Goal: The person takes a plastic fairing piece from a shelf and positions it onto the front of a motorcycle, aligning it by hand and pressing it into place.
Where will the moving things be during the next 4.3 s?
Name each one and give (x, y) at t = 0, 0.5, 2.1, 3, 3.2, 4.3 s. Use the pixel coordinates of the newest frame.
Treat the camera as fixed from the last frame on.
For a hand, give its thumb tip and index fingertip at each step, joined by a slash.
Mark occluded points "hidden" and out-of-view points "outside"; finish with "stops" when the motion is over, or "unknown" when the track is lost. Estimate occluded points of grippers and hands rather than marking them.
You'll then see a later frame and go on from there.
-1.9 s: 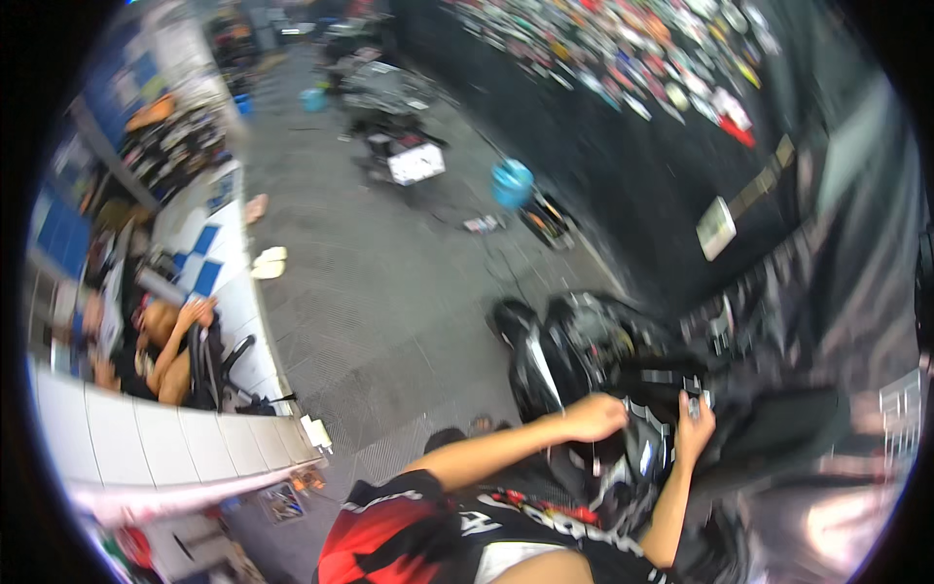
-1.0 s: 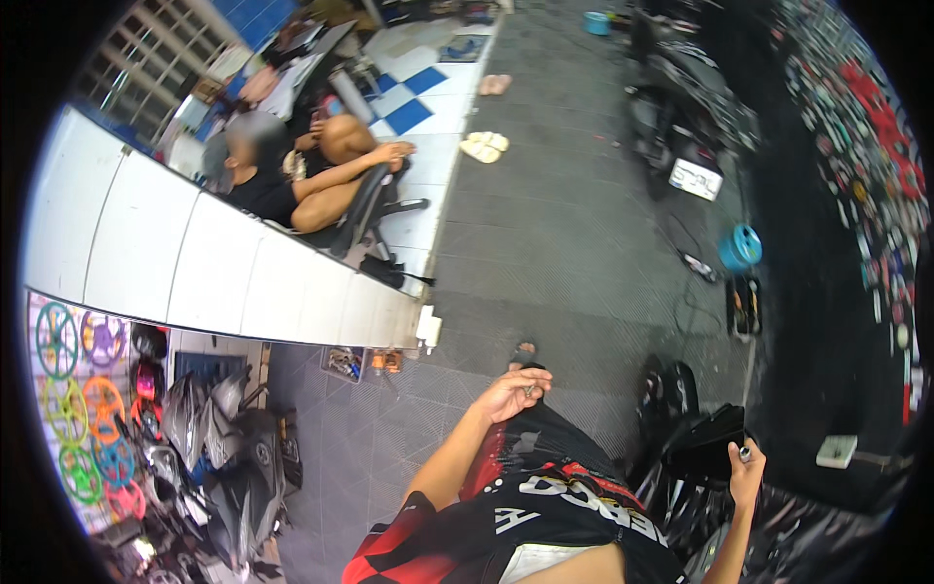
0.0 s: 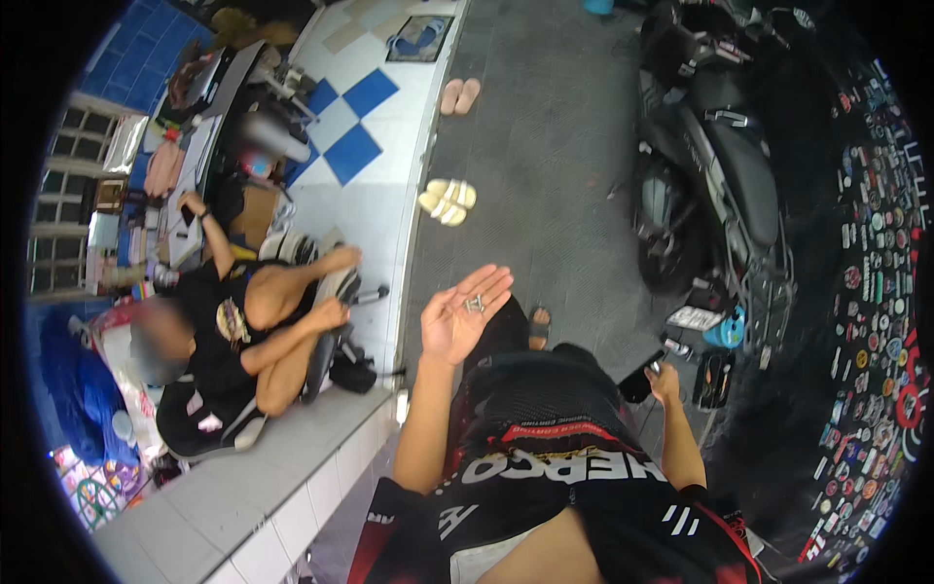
glossy black windscreen: (639, 381) (610, 198) hidden hidden outside outside
small metal screws: (476, 304) (467, 57) outside hidden hidden hidden
metal socket tool: (655, 368) (631, 202) hidden hidden hidden hidden
left hand: (453, 289)/(492, 268) (441, 37)/(488, 39) outside outside outside outside
right hand: (646, 370)/(655, 371) (620, 202)/(629, 208) outside outside outside outside

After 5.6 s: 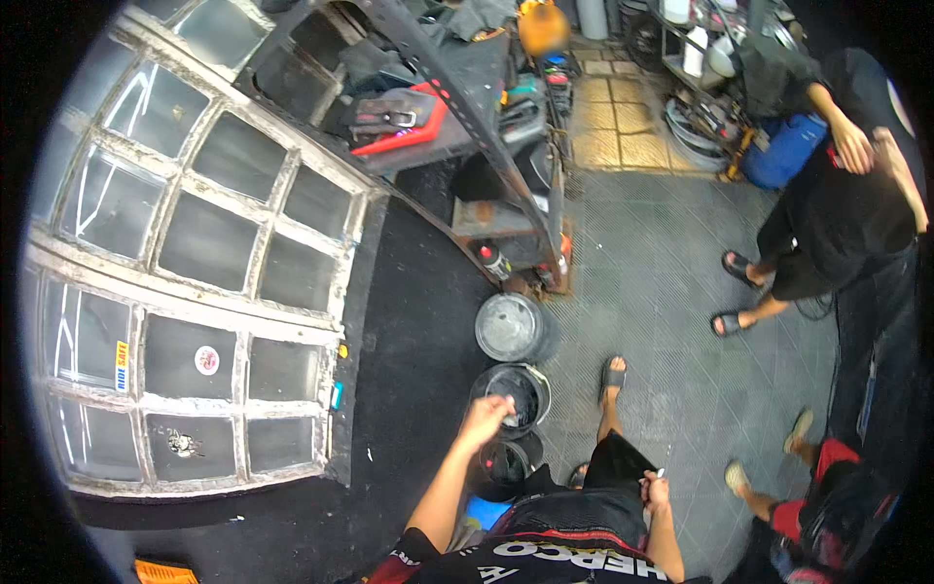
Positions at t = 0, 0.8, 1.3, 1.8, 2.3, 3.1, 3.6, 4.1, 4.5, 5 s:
glossy black windscreen: (623, 460) (639, 224) (650, 216) (653, 208) (641, 196) (578, 129) (528, 122) (680, 269) (697, 265) (714, 261)
metal socket tool: (658, 474) (661, 220) (672, 204) (664, 196) (639, 177) (604, 84) (501, 40) (429, 146) (431, 122) hidden
left hand: (510, 403)/(512, 416) (418, 148)/(423, 150) (438, 144)/(438, 141) (427, 158)/(427, 154) (519, 273)/(516, 273) (568, 184)/(569, 180) (577, 147)/(564, 146) (704, 275)/(705, 284) (735, 242)/(738, 245) (719, 272)/(720, 270)
right hand: (648, 471)/(645, 482) (655, 224)/(663, 231) (662, 214)/(667, 219) (661, 204)/(670, 204) (643, 180)/(648, 177) (601, 99)/(615, 94) (500, 41)/(488, 51) (437, 137)/(423, 145) (446, 116)/(433, 126) (554, 183)/(567, 182)

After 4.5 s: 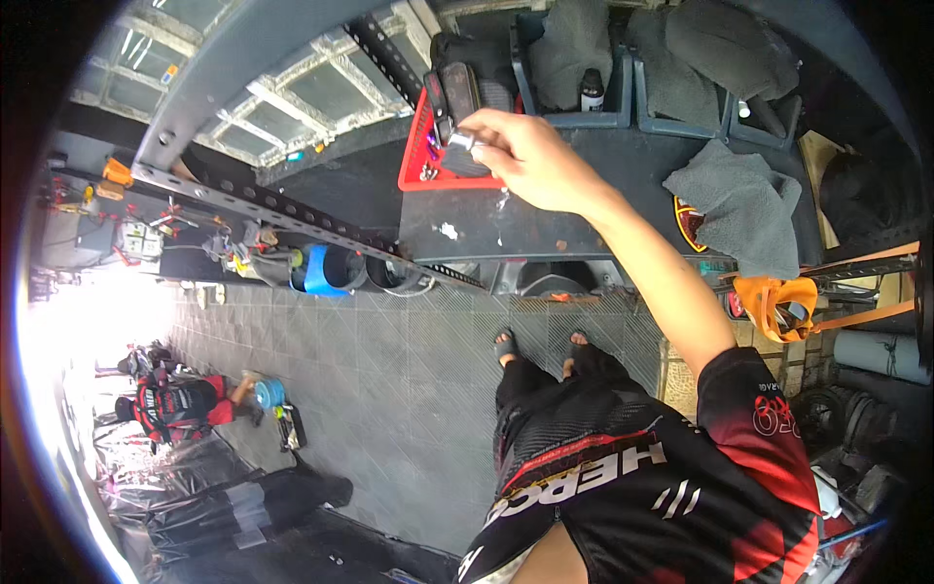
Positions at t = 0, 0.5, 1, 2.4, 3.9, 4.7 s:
glossy black windscreen: (456, 447) (477, 464) hidden (199, 429) (154, 349) (157, 347)
matte black fairing panel: hidden hidden hidden (238, 312) (200, 299) (164, 308)
metal socket tool: (461, 142) hidden hidden (241, 310) hidden (164, 306)
left hand: (509, 489)/(509, 492) (461, 467)/(468, 468) (468, 475)/(469, 475) (207, 432)/(206, 434) (150, 355)/(152, 357) (154, 353)/(156, 352)
right hand: (477, 160)/(464, 145) (561, 297)/(566, 313) (587, 256)/(585, 288) (244, 319)/(246, 314) (200, 308)/(203, 305) (164, 309)/(166, 305)

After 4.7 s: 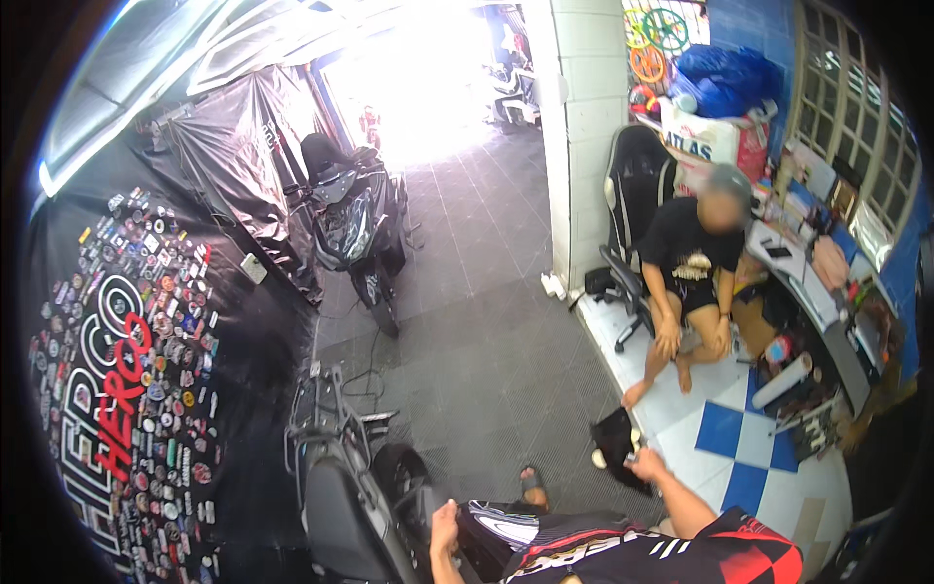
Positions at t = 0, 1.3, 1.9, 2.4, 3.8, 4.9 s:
glossy black windscreen: (496, 531) (423, 167) hidden hidden (448, 237) (312, 428)
matte black fairing panel: (619, 445) (442, 166) (449, 169) (457, 163) (392, 202) (345, 323)
metal socket tool: (632, 457) (461, 170) (548, 191) hidden hidden hidden
left hand: (456, 498)/(465, 508) (432, 172)/(433, 163) (435, 164)/(428, 168) (438, 156)/(429, 159) (455, 266)/(467, 269) (347, 422)/(353, 437)
right hand: (625, 465)/(636, 463) (467, 171)/(465, 170) (539, 189)/(542, 195) (519, 187)/(522, 194) (400, 194)/(398, 191) (355, 303)/(353, 303)

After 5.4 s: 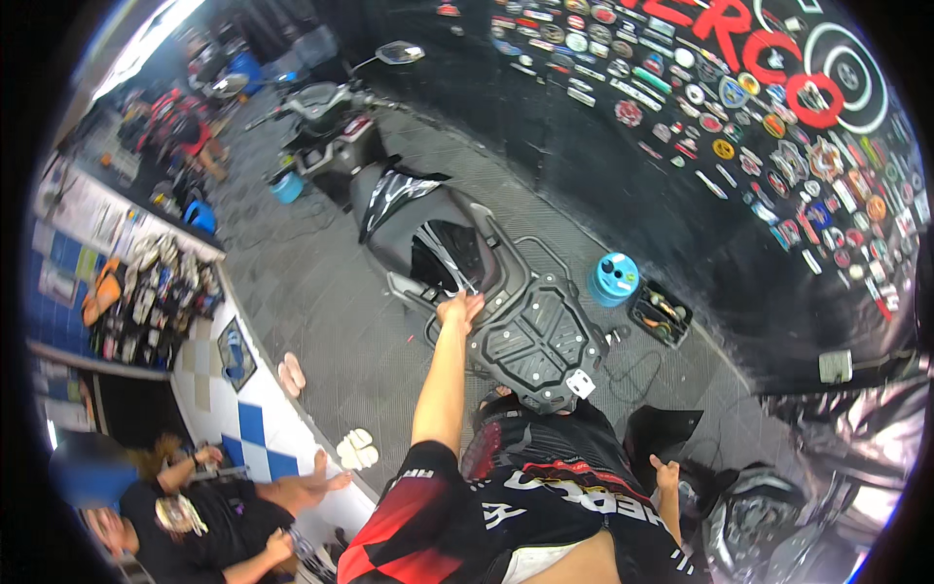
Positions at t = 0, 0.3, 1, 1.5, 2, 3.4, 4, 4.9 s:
glossy black windscreen: (447, 258) (472, 263) (450, 269) (504, 279) hidden hidden hidden hidden
matte black fairing panel: (657, 438) (618, 515) (642, 523) (650, 503) (751, 503) (782, 505) (773, 510) (763, 503)
black scooter handlebar assembly: (805, 522) (805, 522) (805, 522) (805, 522) (805, 522) (805, 522) (805, 522) (787, 514)
left hand: (461, 287)/(468, 292) (486, 297)/(491, 320) (457, 283)/(418, 260) (549, 298)/(535, 269) (763, 463)/(751, 467) (793, 490)/(793, 483) (785, 489)/(788, 481) (785, 483)/(781, 480)
right hand: (650, 459)/(658, 468) (604, 529)/(610, 535) (631, 541)/(635, 539) (628, 530)/(632, 534) (745, 537)/(767, 538) (763, 532)/(760, 550) (754, 541)/(749, 557) (759, 576)/(768, 577)

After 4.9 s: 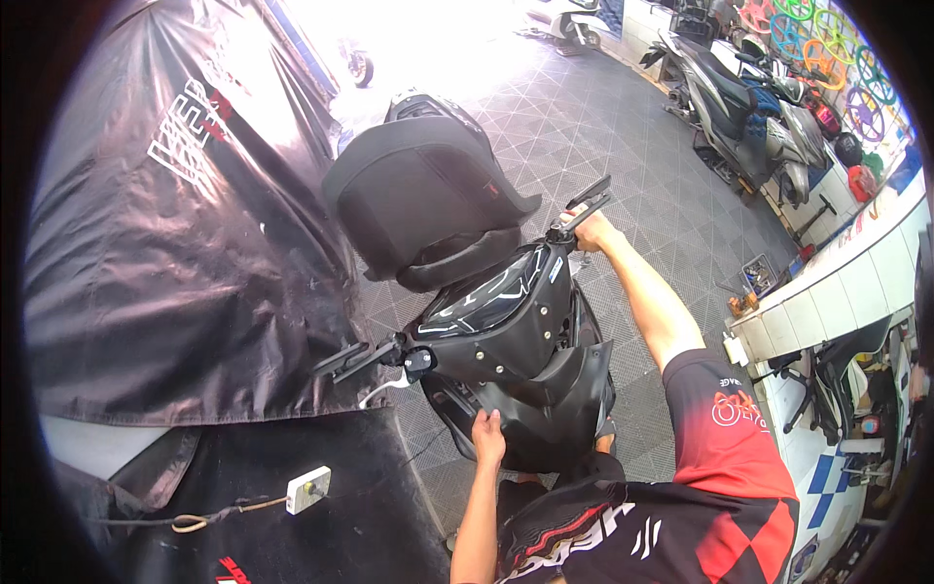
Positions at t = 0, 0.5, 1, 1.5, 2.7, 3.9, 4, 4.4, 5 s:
matte black fairing panel: (546, 413) (533, 420) (530, 420) (527, 412) (519, 409) (503, 423) (501, 428) (505, 422) (555, 435)
left hand: (496, 411)/(498, 417) (487, 419)/(488, 426) (482, 426)/(483, 440) (481, 419)/(480, 440) (464, 398)/(461, 404) (491, 427)/(453, 391) (500, 435)/(457, 391) (494, 420)/(459, 377) (523, 415)/(503, 379)
right hand: (579, 243)/(563, 219) (591, 261)/(585, 238) (602, 353)/(621, 333) (576, 400)/(587, 383) (562, 387)/(575, 361) (538, 406)/(552, 371) (527, 416)/(543, 376) (513, 423)/(529, 384) (543, 475)/(563, 464)

